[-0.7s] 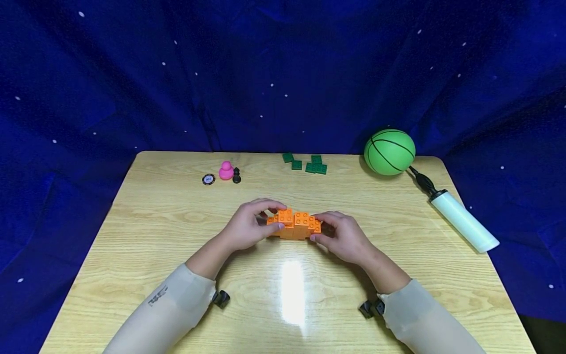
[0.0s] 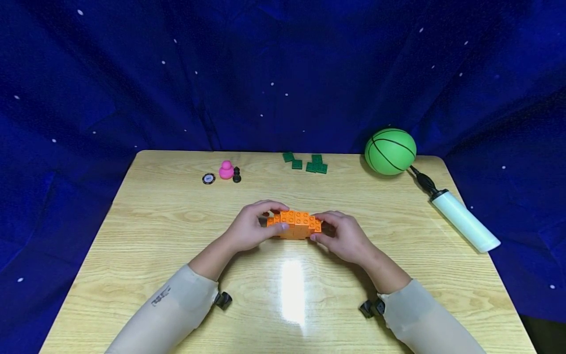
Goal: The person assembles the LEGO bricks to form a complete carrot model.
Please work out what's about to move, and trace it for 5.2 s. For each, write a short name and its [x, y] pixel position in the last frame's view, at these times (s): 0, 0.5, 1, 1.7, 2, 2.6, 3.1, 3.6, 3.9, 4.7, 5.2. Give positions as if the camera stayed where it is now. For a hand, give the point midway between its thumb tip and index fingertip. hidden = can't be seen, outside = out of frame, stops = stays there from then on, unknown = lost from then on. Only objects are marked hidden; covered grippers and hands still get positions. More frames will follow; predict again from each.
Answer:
right hand: [314, 224] [314, 224] [313, 225] [313, 225] [314, 224] [315, 224] [319, 219] [320, 201] [318, 193] [321, 176] [324, 168]

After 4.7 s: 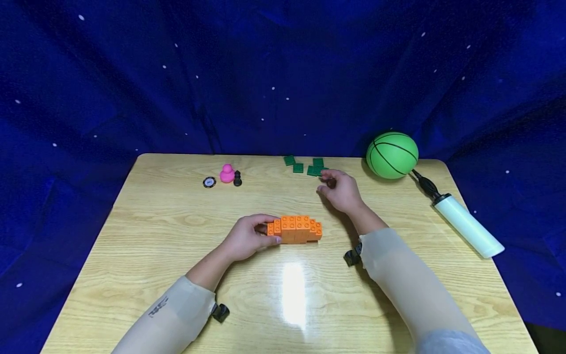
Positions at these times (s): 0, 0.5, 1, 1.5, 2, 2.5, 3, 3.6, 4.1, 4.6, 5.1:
green square LEGO plate: [322, 172] [322, 172] [323, 172] [325, 177] [325, 182] [319, 192] [316, 199] [313, 209] [310, 222] stops
right hand: [322, 180] [325, 172] [325, 170] [327, 175] [327, 180] [320, 190] [317, 199] [314, 209] [312, 220] stops

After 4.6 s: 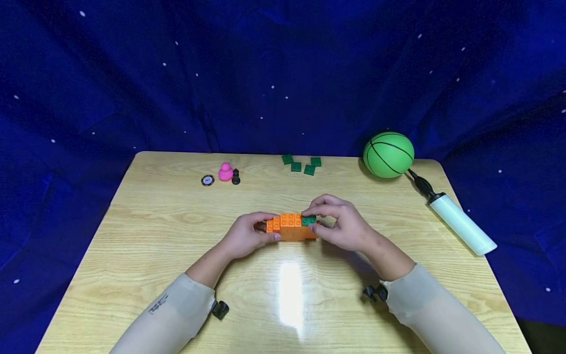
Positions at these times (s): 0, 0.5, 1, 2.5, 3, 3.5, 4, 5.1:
right hand: [309, 219] [310, 219] [310, 220] [314, 197] [312, 189] [312, 182] [312, 174] [311, 171]

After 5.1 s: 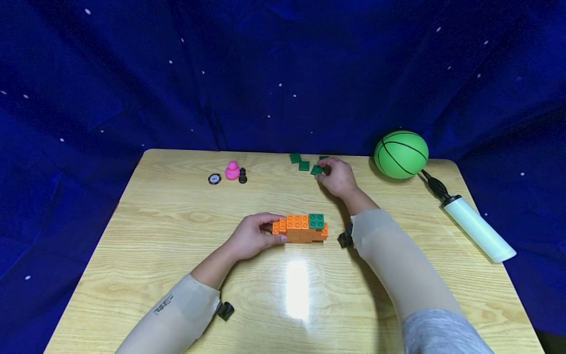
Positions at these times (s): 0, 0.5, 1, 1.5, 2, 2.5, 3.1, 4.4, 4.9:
green square LEGO plate: [317, 170] [320, 174] [322, 182] [324, 185] [316, 187] [308, 194] [304, 211] [303, 221] [303, 221]
right hand: [319, 170] [321, 174] [325, 180] [325, 184] [318, 187] [311, 194] [306, 210] [304, 221] [305, 220]

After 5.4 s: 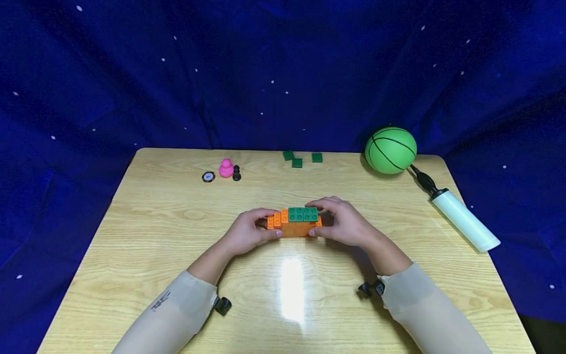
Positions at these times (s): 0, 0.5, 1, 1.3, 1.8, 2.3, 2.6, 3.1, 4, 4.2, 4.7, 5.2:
left hand: [285, 222] [285, 222] [283, 223] [273, 221] [270, 204] [277, 192] [282, 185] [287, 175] [295, 168] [298, 168] [298, 170] [297, 173]
right hand: [310, 217] [316, 222] stops

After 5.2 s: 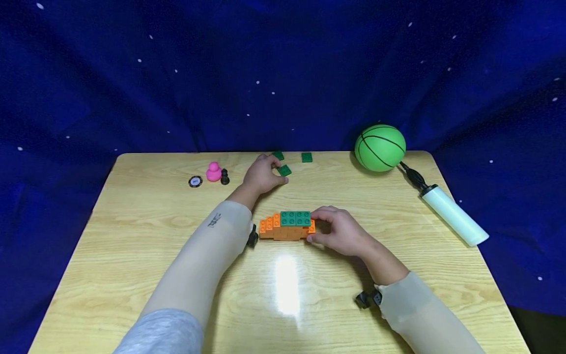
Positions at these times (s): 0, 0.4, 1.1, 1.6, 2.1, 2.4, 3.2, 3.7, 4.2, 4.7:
green square LEGO plate: [284, 170] [283, 173] [276, 185] [272, 191] [268, 199] [267, 208] [271, 220] stops
left hand: [287, 173] [287, 173] [282, 186] [278, 191] [273, 200] [274, 211] [278, 222] stops

